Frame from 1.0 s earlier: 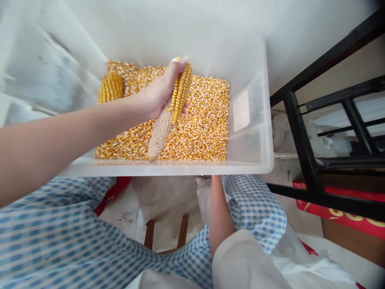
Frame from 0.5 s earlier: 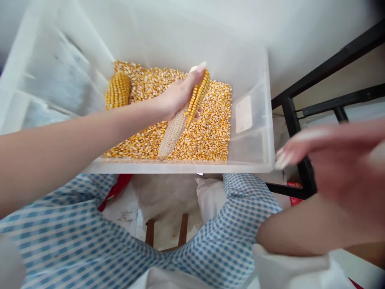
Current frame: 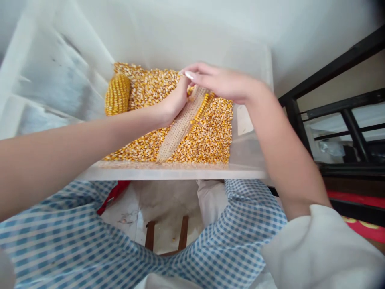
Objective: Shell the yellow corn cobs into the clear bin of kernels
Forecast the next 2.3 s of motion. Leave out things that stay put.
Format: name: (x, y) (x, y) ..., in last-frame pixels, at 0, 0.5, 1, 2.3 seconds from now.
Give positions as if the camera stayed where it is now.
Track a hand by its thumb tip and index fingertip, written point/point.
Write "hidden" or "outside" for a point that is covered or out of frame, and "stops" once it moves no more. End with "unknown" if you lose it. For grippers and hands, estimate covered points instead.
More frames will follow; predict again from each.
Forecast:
partly shelled yellow corn cob: (185, 120) (174, 116) (174, 110) (167, 114)
left hand: (197, 75)/(211, 94) (195, 68)/(203, 103) unknown
right hand: (190, 72)/(184, 82) (196, 92)/(192, 93) (212, 80)/(203, 75) (200, 94)/(189, 87)

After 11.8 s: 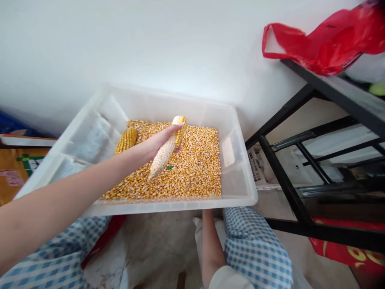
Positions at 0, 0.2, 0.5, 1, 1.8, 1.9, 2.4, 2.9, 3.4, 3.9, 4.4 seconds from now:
partly shelled yellow corn cob: (169, 147) (170, 147) (169, 146) (162, 143) (175, 139) (175, 138) (179, 135) (182, 138) (180, 141) (175, 139) (176, 142)
left hand: (182, 129)/(182, 132) (184, 129)/(184, 134) (187, 138)/(185, 129) (177, 121)/(185, 124) (175, 118)/(180, 124) (175, 119)/(179, 121) (188, 136)/(185, 139) (188, 134)/(189, 137) (184, 130)/(182, 145) (187, 132)/(186, 137) (186, 128)/(192, 136)

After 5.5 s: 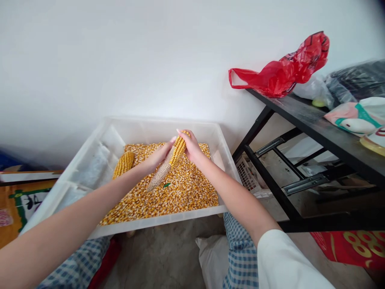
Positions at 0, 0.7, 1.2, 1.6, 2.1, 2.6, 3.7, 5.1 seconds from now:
partly shelled yellow corn cob: (170, 161) (165, 153) (162, 156) (162, 160) (161, 158) stops
left hand: (173, 140)/(183, 152) (167, 162)/(165, 156) (165, 164)/(163, 156) (163, 167)/(164, 159) (162, 166)/(162, 158) (162, 164)/(163, 156) (162, 166)/(162, 159) (164, 164)/(166, 157)
right hand: (179, 132)/(181, 133) (174, 151)/(175, 147) (167, 154)/(176, 158) (167, 153)/(175, 159) (172, 149)/(179, 157) (169, 149)/(166, 150) (175, 153)/(171, 153) (177, 146)/(171, 145)

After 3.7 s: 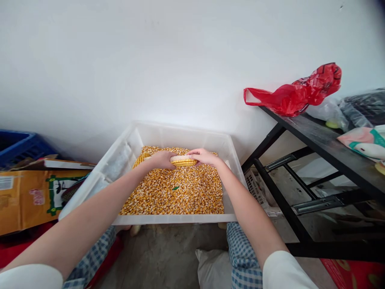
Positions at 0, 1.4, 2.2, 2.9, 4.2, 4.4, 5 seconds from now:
left hand: (175, 168)/(176, 162) (178, 167)/(179, 160) (183, 164)/(184, 157) (184, 163)/(182, 158) (182, 165)/(178, 162) stops
right hand: (189, 157)/(185, 157) (192, 151)/(186, 150) (197, 140)/(190, 143) (199, 137)/(192, 143) (193, 148)/(191, 149) (195, 148)/(194, 145) (195, 149)/(194, 147)

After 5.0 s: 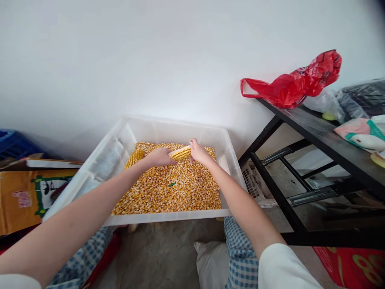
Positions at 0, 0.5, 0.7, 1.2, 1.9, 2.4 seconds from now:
left hand: (177, 163)/(173, 160) (181, 151)/(176, 156) unknown
right hand: (191, 144)/(190, 142) (193, 143)/(185, 136) (177, 167)/(148, 153) unknown

